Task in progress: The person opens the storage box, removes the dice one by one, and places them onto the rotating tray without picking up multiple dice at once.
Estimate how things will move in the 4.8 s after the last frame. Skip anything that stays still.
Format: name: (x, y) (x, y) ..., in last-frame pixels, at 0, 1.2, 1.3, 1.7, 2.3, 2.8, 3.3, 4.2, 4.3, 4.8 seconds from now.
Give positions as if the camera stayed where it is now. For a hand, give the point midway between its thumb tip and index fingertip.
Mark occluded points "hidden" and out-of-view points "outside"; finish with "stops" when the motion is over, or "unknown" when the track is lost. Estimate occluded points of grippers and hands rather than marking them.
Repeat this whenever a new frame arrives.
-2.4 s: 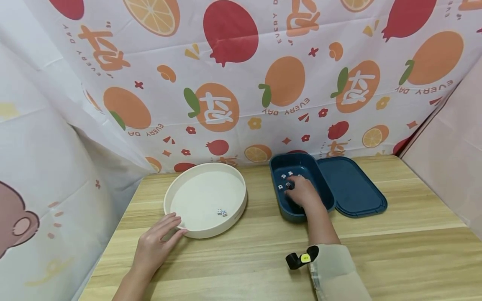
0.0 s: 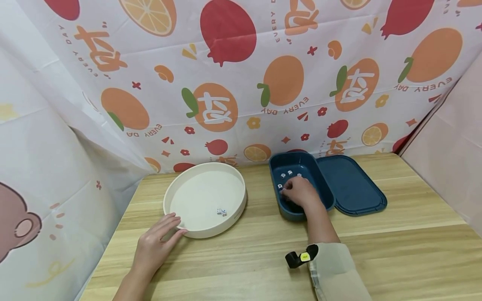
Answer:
small white die: hidden (237, 193) (229, 198) (216, 214) (217, 215) (217, 215) (217, 215) (214, 224) stops
right hand: (270, 193) (221, 193) (215, 200) (201, 217) (203, 218) (202, 217) (202, 217) (204, 214) (206, 210) (240, 178)

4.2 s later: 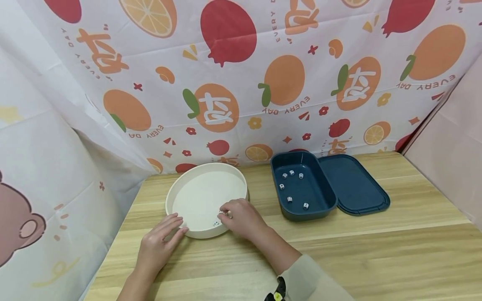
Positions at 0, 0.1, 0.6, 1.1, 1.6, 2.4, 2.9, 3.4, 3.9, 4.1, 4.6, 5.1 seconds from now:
small white die: (289, 199) (289, 199) (289, 199) (289, 199) (289, 199) hidden hidden (289, 183) (281, 172) (273, 172) (241, 191) (228, 208)
right hand: (206, 214) (208, 211) (241, 178) (278, 175) (280, 193) (271, 202) (271, 197) (275, 184) (268, 172) (259, 173) (226, 192) (213, 210)

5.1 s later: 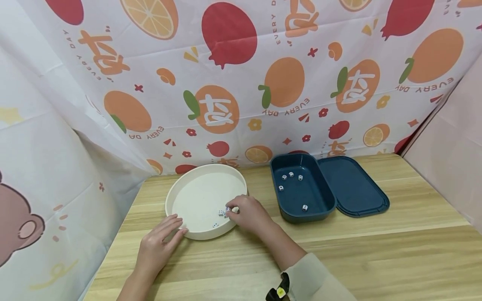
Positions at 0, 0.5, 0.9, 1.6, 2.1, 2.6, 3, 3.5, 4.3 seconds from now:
small white die: (227, 209) (227, 209) (227, 210) (227, 210) (227, 219) stops
right hand: (213, 211) (213, 210) (214, 211) (214, 211) (214, 210) (214, 210) (223, 198) (257, 173) (277, 182)

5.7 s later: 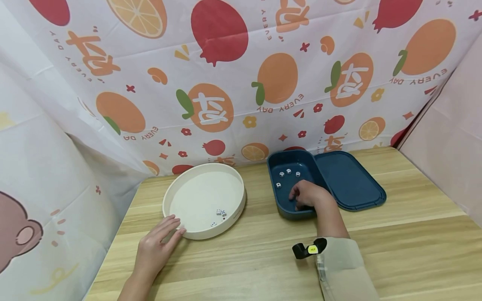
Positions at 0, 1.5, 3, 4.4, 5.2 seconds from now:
small white die: hidden (285, 194) (222, 208) (221, 209) (210, 220)
right hand: (281, 204) (270, 197) (206, 209) stops

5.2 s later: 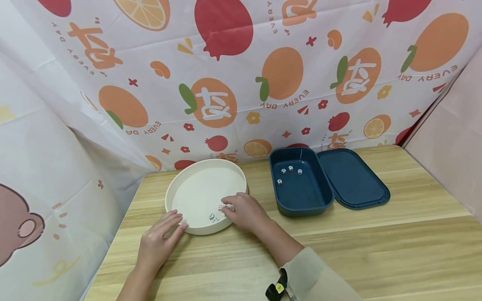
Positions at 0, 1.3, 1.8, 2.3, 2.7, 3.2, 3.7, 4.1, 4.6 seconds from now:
small white die: (279, 181) hidden hidden hidden (283, 195) (281, 193) (279, 186) (279, 178) (272, 169)
right hand: (208, 206) (266, 174) (265, 184) (269, 191) (270, 196) (269, 195) (267, 188) (266, 180) (258, 171)

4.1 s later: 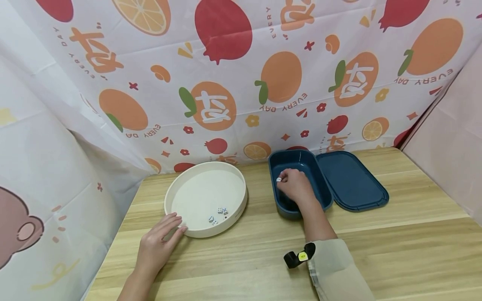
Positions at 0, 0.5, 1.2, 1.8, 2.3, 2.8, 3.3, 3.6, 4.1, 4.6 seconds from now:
small white die: (279, 180) (272, 171) (243, 187) (227, 204) (227, 204) (227, 204) (227, 205) (228, 213) stops
right hand: (265, 183) (257, 173) (229, 188) (213, 206) (213, 206) (214, 206) (213, 206) (214, 206) (214, 205) (227, 188)

